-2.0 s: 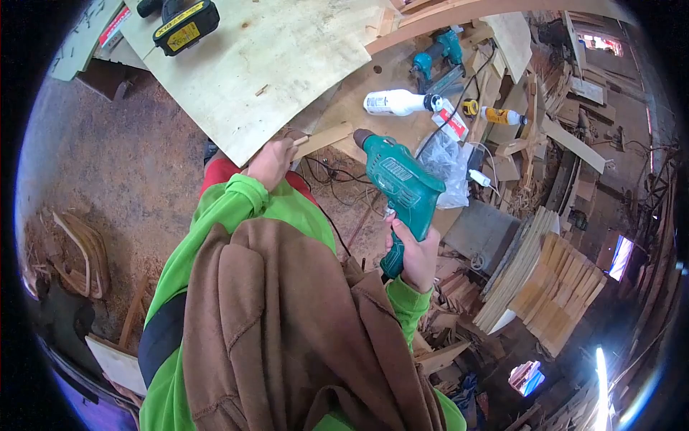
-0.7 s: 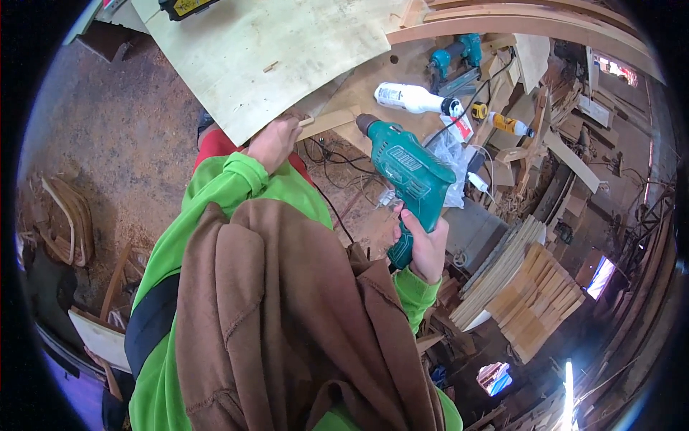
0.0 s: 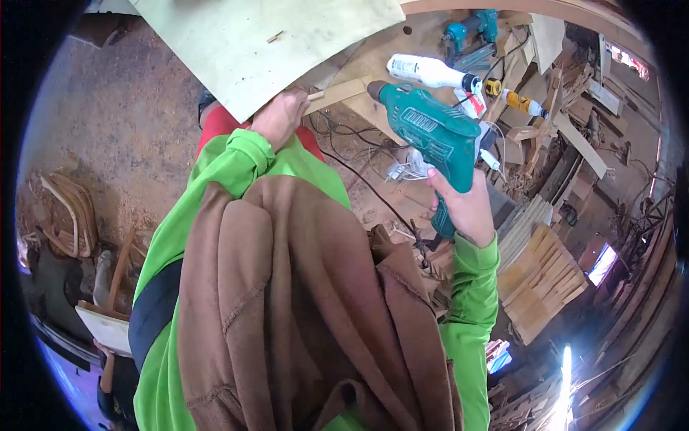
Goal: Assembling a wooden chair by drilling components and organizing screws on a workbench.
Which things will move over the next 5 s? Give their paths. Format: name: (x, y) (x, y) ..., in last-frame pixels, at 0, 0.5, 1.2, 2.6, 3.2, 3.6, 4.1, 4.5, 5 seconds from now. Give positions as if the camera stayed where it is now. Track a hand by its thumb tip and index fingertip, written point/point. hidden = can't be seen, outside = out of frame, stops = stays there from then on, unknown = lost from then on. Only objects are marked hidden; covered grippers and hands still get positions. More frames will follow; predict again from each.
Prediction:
green corded drill: (433, 131) (432, 128) (431, 122) (449, 156) (476, 202) (419, 94) (356, 2) (347, 7) (347, 13)
flat wooden slat: (323, 98) (322, 101) (325, 100) (330, 116) (285, 108) (222, 94) (204, 122) (195, 118) (203, 71)
short wooden dowel: (314, 96) (315, 99) (316, 98) (326, 109) (261, 107) (192, 116) (183, 142) (179, 137) (180, 90)
left hand: (307, 105)/(300, 106) (308, 106)/(302, 109) (307, 108)/(305, 107) (317, 118)/(309, 116) (255, 118)/(250, 112) (192, 127)/(191, 126) (185, 150)/(179, 145) (182, 146)/(175, 138) (181, 95)/(179, 96)
right hand: (430, 171)/(432, 179) (436, 173)/(436, 175) (435, 167)/(438, 168) (454, 211)/(458, 204) (463, 262)/(472, 242) (416, 152)/(405, 126) (356, 38)/(339, 27) (344, 47)/(329, 32) (341, 47)/(339, 38)

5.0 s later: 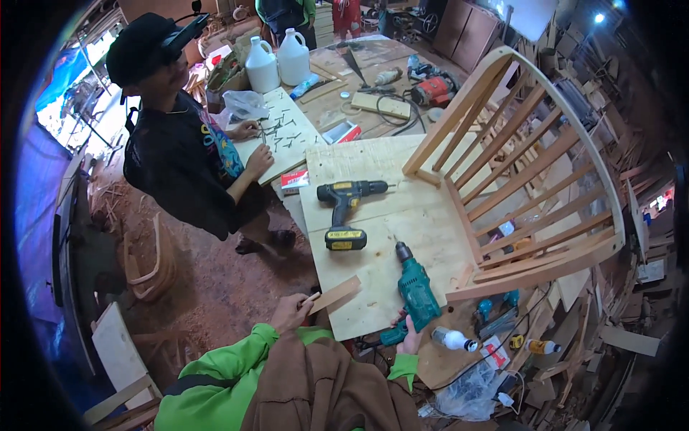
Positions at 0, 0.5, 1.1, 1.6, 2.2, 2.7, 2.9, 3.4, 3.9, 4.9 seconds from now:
green corded drill: (417, 293) (427, 297) (429, 296) (429, 296) (429, 296) (429, 296) (429, 296) (429, 296) (431, 289) (428, 295)
flat wooden slat: (328, 297) (331, 284) (357, 291) (347, 290) (339, 281) (344, 274) (348, 267) (340, 261) (337, 235) (361, 273)
short wooden dowel: (311, 298) (312, 283) (336, 287) (364, 251) (337, 249) (337, 252) (341, 258) (335, 244) (329, 228) (352, 278)
left hand: (311, 302)/(309, 301) (313, 290)/(311, 289) (331, 291)/(331, 290) (354, 258)/(360, 252) (333, 251)/(341, 248) (334, 260)/(341, 271) (337, 266)/(340, 272) (338, 252)/(335, 259) (334, 233)/(335, 238) (349, 280)/(355, 276)
right hand: (408, 315)/(409, 309) (413, 317)/(425, 320) (364, 299)/(375, 296) (357, 279)/(366, 267) (344, 270)/(347, 260) (352, 255)/(349, 256) (357, 247)/(354, 247) (400, 262)/(394, 268) (415, 294)/(449, 294) (371, 306)/(384, 307)

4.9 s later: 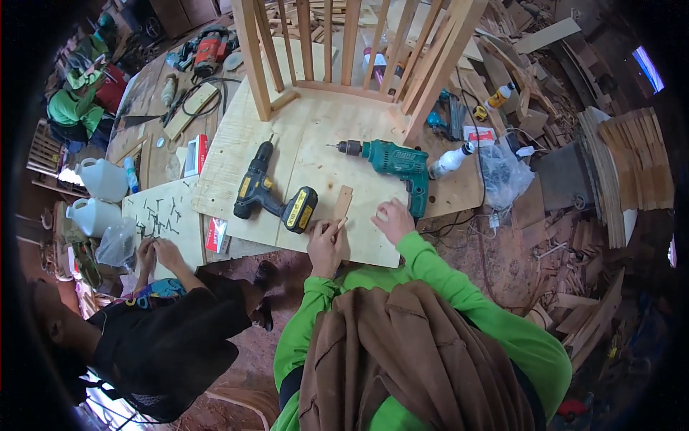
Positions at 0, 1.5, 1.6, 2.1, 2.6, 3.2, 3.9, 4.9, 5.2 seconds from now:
flat wooden slat: (339, 213) (346, 213) (346, 213) (346, 213) (347, 212) (346, 206) (336, 228) stops
short wooden dowel: (340, 224) (347, 224) (345, 225) (343, 227) (344, 228) (346, 224) (376, 216) stops
thin wood splinter: hidden (350, 225) (348, 225) (346, 230) (346, 235) (327, 254) (232, 346) (256, 382) (261, 387)
left hand: (340, 229)/(339, 220) (353, 226)/(349, 223) (352, 225)/(347, 223) (350, 227)/(348, 228) (351, 230)/(352, 229) (349, 231)/(342, 216) (280, 311)/(280, 297) (271, 404)/(245, 384) (280, 413)/(260, 391)
right hand: (376, 220)/(382, 208) (359, 226)/(354, 225) (358, 225)/(353, 225) (356, 227)/(356, 229) (357, 228)/(356, 231) (360, 222)/(358, 221) (328, 293)/(322, 284) (295, 358)/(289, 350) (293, 361)/(295, 351)

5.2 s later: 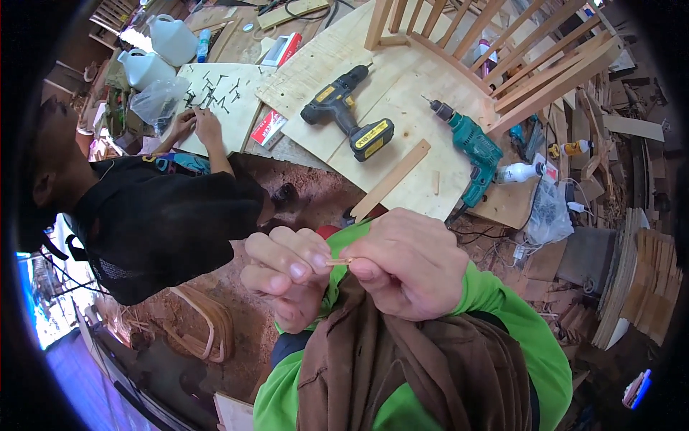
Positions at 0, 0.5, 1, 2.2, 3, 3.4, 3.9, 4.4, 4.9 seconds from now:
thin wood splinter: (338, 262) (337, 218) (347, 194) (327, 213) (391, 208) (381, 205) (376, 207) (371, 206) (344, 207)
left hand: (282, 329)/(277, 288) (339, 235)/(326, 219) (341, 195)/(335, 190) (321, 218)/(312, 213) (386, 212)/(382, 204) (376, 210)/(373, 206) (372, 209)/(368, 202) (364, 209)/(362, 203) (337, 211)/(332, 207)
right hand: (344, 263)/(351, 252) (344, 236)/(346, 228) (358, 202)/(351, 184) (333, 219)/(330, 209) (398, 210)/(398, 205) (390, 207)/(387, 203) (384, 209)/(383, 204) (377, 207)/(377, 202) (348, 207)/(349, 202)

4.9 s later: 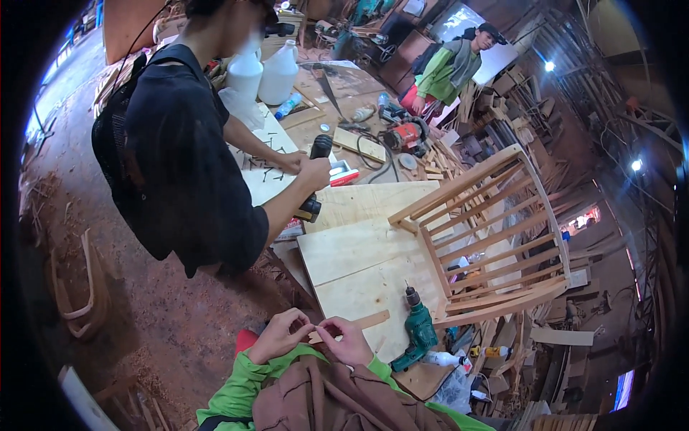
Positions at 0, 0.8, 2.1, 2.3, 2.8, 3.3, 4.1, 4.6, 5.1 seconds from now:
flat wooden slat: (354, 325) (350, 317) (343, 313) (352, 313) stops
right hand: (319, 329)/(320, 326) (341, 342)/(342, 336) (340, 336)/(345, 336) (347, 338)/(352, 338) (348, 334)/(352, 332) (341, 336)/(347, 314) (348, 333)/(351, 332) (342, 331)/(347, 327) (343, 330)/(347, 328)

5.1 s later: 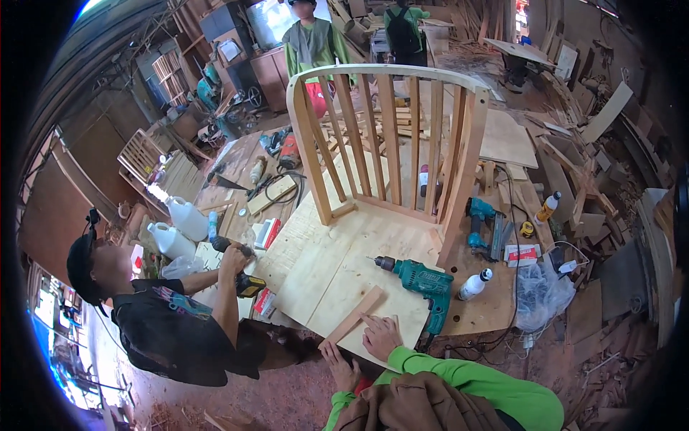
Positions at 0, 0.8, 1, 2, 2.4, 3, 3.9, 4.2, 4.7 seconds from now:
right hand: (366, 336)/(369, 331) (365, 335)/(371, 332) (365, 336)/(372, 333) (362, 340)/(364, 317) stops

